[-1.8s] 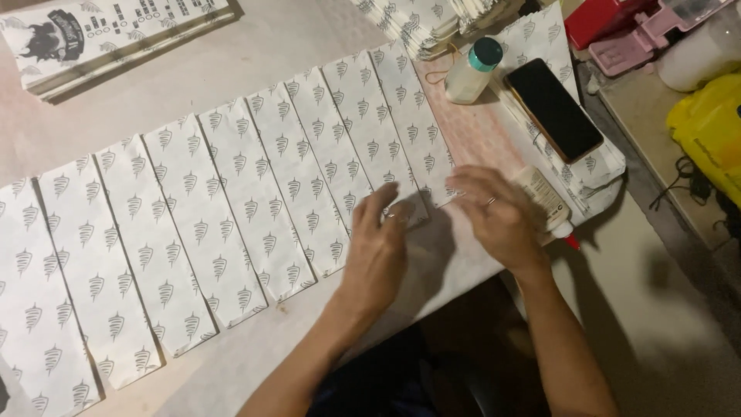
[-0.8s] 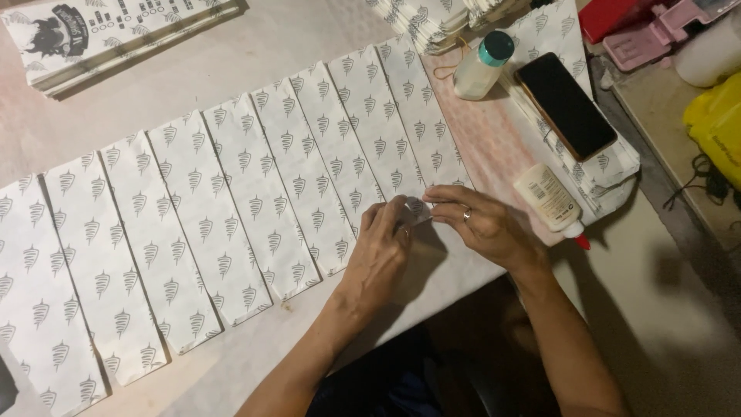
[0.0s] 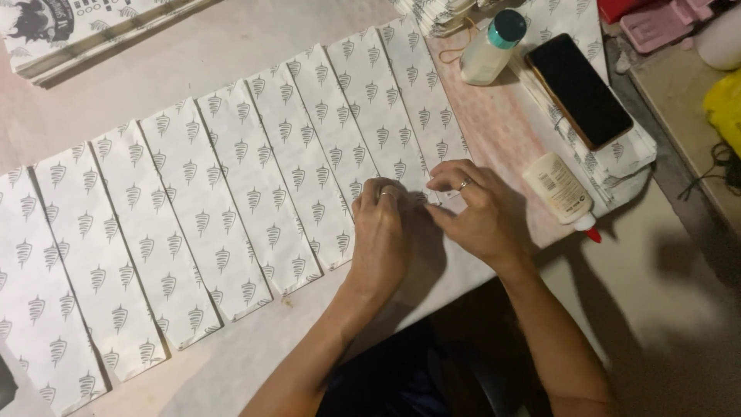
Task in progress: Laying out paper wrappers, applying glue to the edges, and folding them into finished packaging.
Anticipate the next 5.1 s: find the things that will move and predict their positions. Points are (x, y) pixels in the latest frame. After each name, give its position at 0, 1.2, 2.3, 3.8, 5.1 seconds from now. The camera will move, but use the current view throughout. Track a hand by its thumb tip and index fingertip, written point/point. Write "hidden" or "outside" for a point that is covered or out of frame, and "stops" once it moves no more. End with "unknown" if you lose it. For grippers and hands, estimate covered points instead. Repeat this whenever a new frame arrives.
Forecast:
left hand: (405, 208)/(406, 204) (396, 220)/(408, 212) (374, 241)/(379, 241) (364, 236)/(368, 231) (358, 241)/(368, 227)
right hand: (429, 208)/(434, 191) (434, 197)/(435, 191) (398, 232)/(396, 227) (386, 226)/(393, 211) (389, 217)/(390, 204)

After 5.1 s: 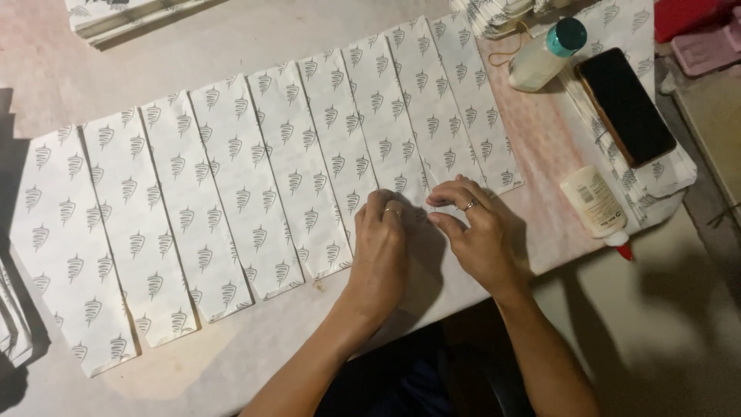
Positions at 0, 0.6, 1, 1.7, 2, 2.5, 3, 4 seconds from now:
left hand: (391, 234)/(403, 221) (362, 255)/(371, 230) (358, 261)/(366, 247) (367, 258)/(365, 260) (365, 259)/(363, 261) (366, 254)/(364, 256) (362, 248)/(361, 252) (361, 243)/(363, 244)
right hand: (427, 212)/(430, 200) (422, 219)/(416, 198) (392, 252)/(381, 237) (398, 248)/(396, 248) (398, 246)/(396, 241) (394, 246)/(396, 243) (391, 243)/(396, 231) (397, 232)/(390, 215)

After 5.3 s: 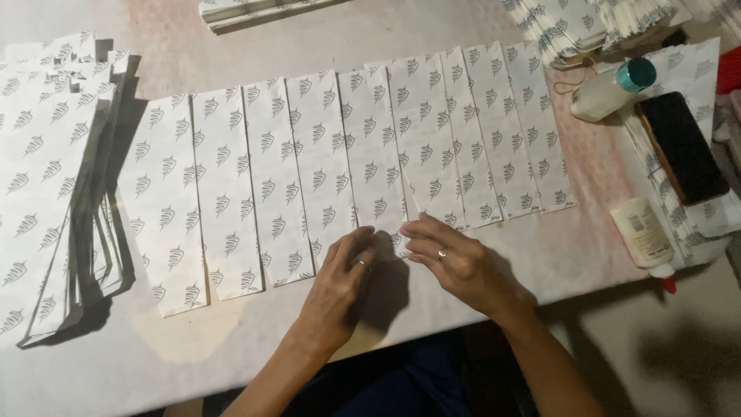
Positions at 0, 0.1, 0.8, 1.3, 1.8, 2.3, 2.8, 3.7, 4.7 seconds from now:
left hand: (364, 270)/(380, 251) (354, 274)/(383, 248) (378, 271)/(380, 257) (371, 269)/(372, 255) (371, 255)/(376, 250) (366, 261)/(372, 248) (374, 253)/(379, 240) (374, 255)/(380, 221) (345, 272)/(351, 271)
right hand: (413, 259)/(406, 244) (418, 257)/(409, 242) (415, 252)/(411, 245) (404, 244)/(415, 246) (404, 245)/(410, 234) (408, 245)/(409, 234) (402, 249)/(407, 235) (416, 246)/(411, 218) (378, 265)/(380, 258)

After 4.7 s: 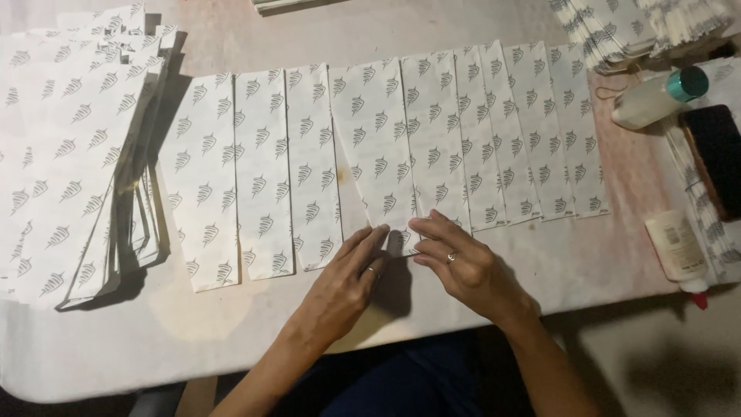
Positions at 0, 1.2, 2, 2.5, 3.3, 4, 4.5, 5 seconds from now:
white leaf-print paper wrapper: (314, 168) (314, 168) (314, 168) (310, 167) (336, 165) (331, 165) stops
left hand: (377, 261)/(384, 260) (371, 275)/(376, 236) (372, 257)/(379, 238) (334, 251)/(342, 216) (329, 264)/(348, 256) (330, 262)/(343, 255) (349, 253)/(346, 244) (359, 251)/(346, 243)
right hand: (411, 257)/(413, 250) (410, 247)/(414, 230) (406, 250)/(409, 226) (398, 249)/(386, 232) (376, 265)/(374, 248) (380, 254)/(377, 246) (371, 254)/(372, 244) (377, 251)/(367, 235)

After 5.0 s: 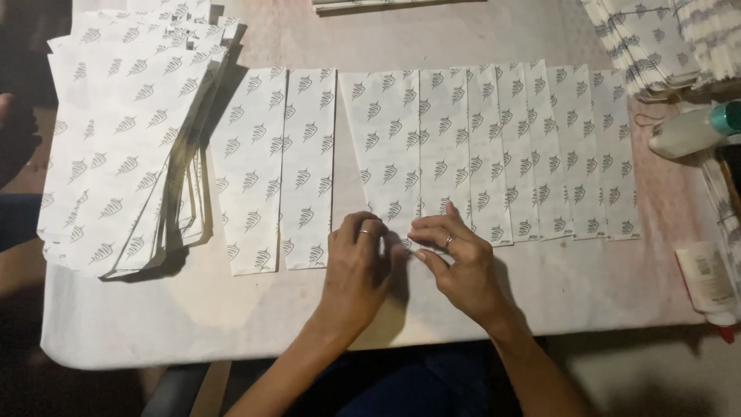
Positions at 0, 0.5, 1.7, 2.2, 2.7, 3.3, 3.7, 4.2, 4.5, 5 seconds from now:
white leaf-print paper wrapper: (308, 169) (308, 169) (348, 170) (348, 169) (346, 167) (346, 167) (346, 168) (345, 169) (347, 171) (366, 166)
white leaf-print paper wrapper: (249, 171) (249, 171) (249, 171) (249, 171) (249, 171) (249, 171) (249, 171) (249, 171) (251, 177) (295, 167)
left hand: (398, 248)/(387, 239) (352, 256)/(370, 240) (338, 268)/(339, 263) (333, 269)/(337, 265) (335, 263)/(337, 261) (342, 260)/(339, 250) (340, 254)/(340, 250) (333, 258)/(334, 255) (283, 251)/(285, 226) (328, 251)/(326, 222)
right hand: (415, 251)/(408, 233) (409, 252)/(405, 233) (368, 270)/(369, 260) (368, 268)/(369, 262) (371, 260)/(378, 260) (367, 260)/(371, 247) (370, 256)/(367, 242) (368, 257)/(364, 242) (366, 262)/(361, 247) (384, 261)/(371, 244)

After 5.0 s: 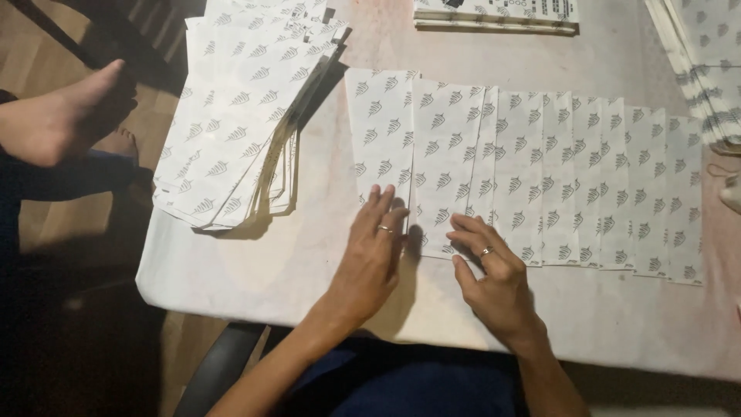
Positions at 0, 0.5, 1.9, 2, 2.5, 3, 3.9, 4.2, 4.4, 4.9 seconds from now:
white leaf-print paper wrapper: (382, 158) (383, 158) (387, 154) (387, 154) (388, 155) (389, 154) (398, 156) stops
left hand: (403, 239)/(410, 210) (370, 252)/(371, 245) (377, 240)/(371, 239) (374, 239)/(367, 235) (368, 238)/(371, 232) (371, 239)/(369, 226) (367, 241)/(375, 222) (362, 238)/(376, 225) (402, 273)/(404, 254) (410, 338)/(413, 326)
right hand: (454, 257)/(447, 238) (398, 251)/(399, 238) (397, 241)/(405, 243) (395, 240)/(405, 241) (405, 240)/(403, 225) (406, 242)/(404, 224) (398, 240)/(409, 229) (418, 236)/(412, 224) (431, 276)/(434, 251) (479, 339)/(475, 330)

